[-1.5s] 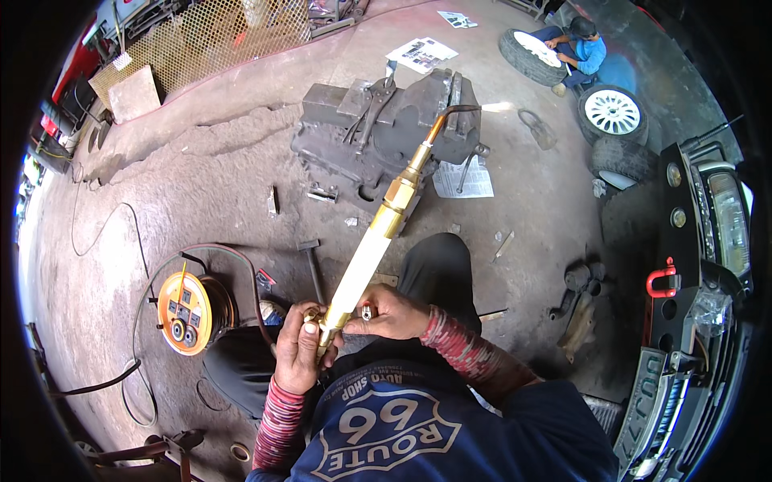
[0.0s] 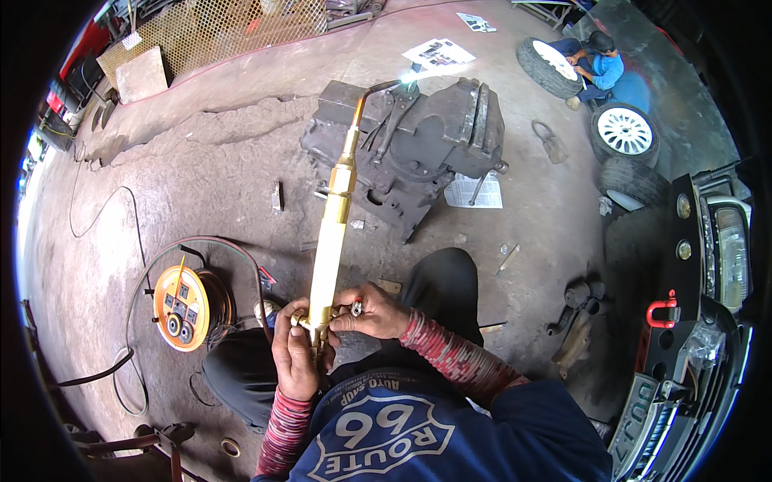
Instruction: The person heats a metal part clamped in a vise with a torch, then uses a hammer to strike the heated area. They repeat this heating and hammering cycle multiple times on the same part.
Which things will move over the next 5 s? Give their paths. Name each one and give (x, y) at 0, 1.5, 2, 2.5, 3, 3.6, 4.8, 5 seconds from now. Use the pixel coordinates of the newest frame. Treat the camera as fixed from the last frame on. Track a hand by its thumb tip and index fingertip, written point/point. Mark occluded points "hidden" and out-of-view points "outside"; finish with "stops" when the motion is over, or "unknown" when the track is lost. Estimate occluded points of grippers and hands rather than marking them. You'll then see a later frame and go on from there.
brass gas torch: (334, 219) (305, 209) (319, 192) (357, 197) (359, 204) (381, 206) (410, 213) (409, 214)
locking pliers: (388, 128) (399, 129) (425, 155) (478, 174) (479, 204) (489, 217) (444, 216) (443, 217)
bent metal strip: (410, 80) (410, 80) (417, 64) (458, 89) (469, 116) (494, 127) (481, 129) (479, 130)
left hand: (290, 323)/(308, 304) (280, 320)/(295, 304) (290, 308)/(303, 291) (303, 321)/(315, 304) (306, 319)/(316, 298) (325, 315)/(337, 300) (352, 308)/(358, 297) (349, 309)/(358, 300)
right hand: (332, 330)/(322, 314) (389, 136)/(385, 141) (431, 180)/(418, 183) (462, 216)/(470, 215) (488, 220)/(460, 207) (506, 236)/(456, 210) (437, 233)/(410, 213) (436, 234)/(408, 216)

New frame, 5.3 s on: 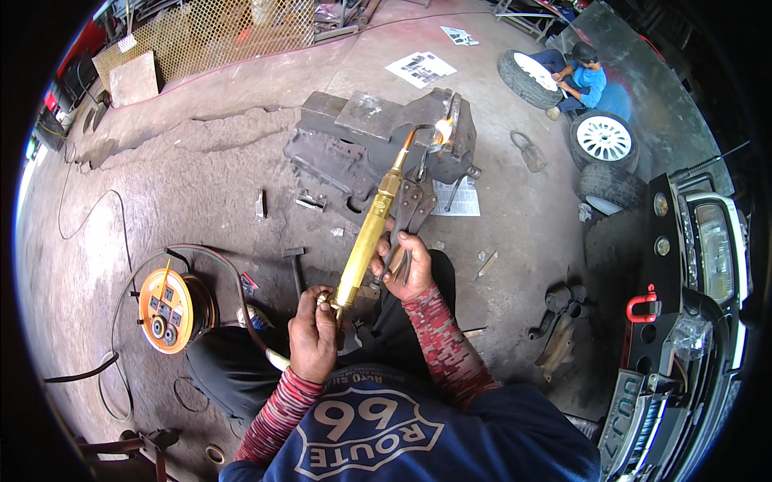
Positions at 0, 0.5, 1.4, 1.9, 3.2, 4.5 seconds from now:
bent metal strip: (440, 133) (436, 132) (434, 130) (431, 128) (429, 128) (425, 131)
right hand: (406, 231)/(379, 216) (402, 233)/(377, 220) (393, 238)/(366, 217) (393, 240)/(365, 220) stops

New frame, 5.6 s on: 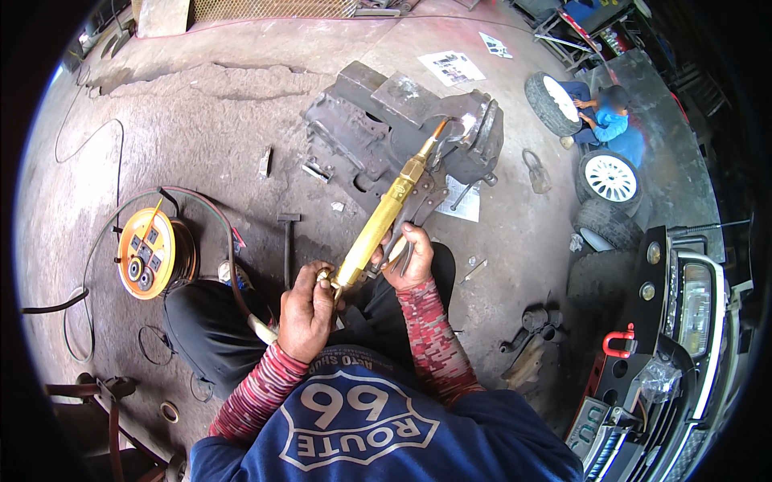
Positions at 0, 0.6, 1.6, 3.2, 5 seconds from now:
brass gas torch: (393, 201) (386, 195) (387, 182) (393, 194) (397, 199)
locking pliers: (420, 205) (426, 203) (472, 189) (474, 195) (476, 201)
bent metal strip: (466, 127) (472, 121) (480, 117) (480, 125) (477, 132)
right hand: (409, 224)/(382, 202) (416, 223)/(396, 206) (454, 218)/(461, 207) (458, 223)/(464, 212) (463, 228)/(468, 217)

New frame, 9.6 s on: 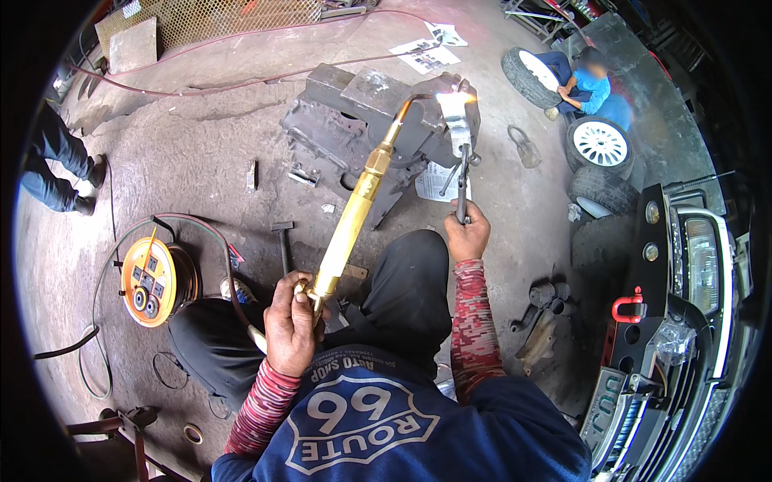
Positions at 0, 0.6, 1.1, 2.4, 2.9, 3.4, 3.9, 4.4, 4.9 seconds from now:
locking pliers: (463, 186) (457, 183) (458, 182) (457, 185) (455, 185) (457, 184) (460, 184) (450, 184) (445, 192)
bent metal strip: (456, 116) (447, 117) (450, 113) (450, 116) (446, 117) (450, 115) (454, 113) (467, 93) (465, 96)
right hand: (452, 216)/(455, 204) (448, 215)/(452, 203) (448, 214)/(451, 202) (447, 216)/(451, 204) (445, 216)/(449, 204) (445, 215)/(448, 204) (446, 215)/(445, 205) (450, 210)/(419, 199) (445, 217)/(415, 205)

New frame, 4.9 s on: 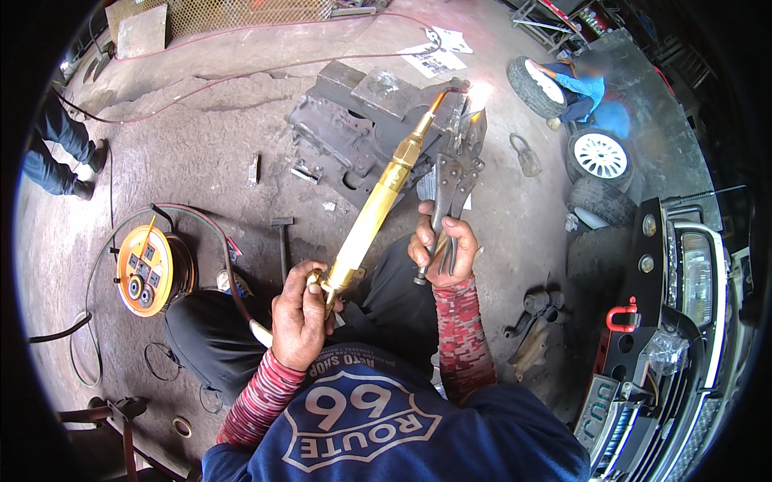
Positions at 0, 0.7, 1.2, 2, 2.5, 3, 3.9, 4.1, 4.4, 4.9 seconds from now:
brass gas torch: (385, 189) (354, 190) (322, 241) (343, 240) stops
locking pliers: (452, 195) (439, 189) (390, 135) (387, 149) (370, 165) (352, 159) (340, 157) (341, 158) stops
bent metal strip: (476, 102) (456, 97) (381, 72) (384, 91) (385, 99) (382, 103) (377, 104) stops
dark metal hammer: (283, 245) (283, 245) (283, 245) (284, 250) (284, 230) (380, 80) (360, 4) outside (348, 40) (350, 65)
left hand: (314, 280)/(324, 266) (303, 269)/(319, 265) (301, 249)/(329, 266) (285, 272)/(272, 270) (288, 233)/(290, 244) (349, 104)/(356, 80) (352, 36)/(345, 20) (366, 40)/(356, 17) (339, 66)/(331, 45) (340, 85)/(337, 64)
right hand: (451, 219)/(422, 205) (435, 216)/(406, 203) (391, 143)/(370, 146) (376, 166)/(372, 171) (362, 161)/(355, 178) (334, 162)/(331, 171) (322, 159)/(314, 167) (322, 160)/(315, 167) (321, 164)/(315, 172) (323, 166)/(322, 173)

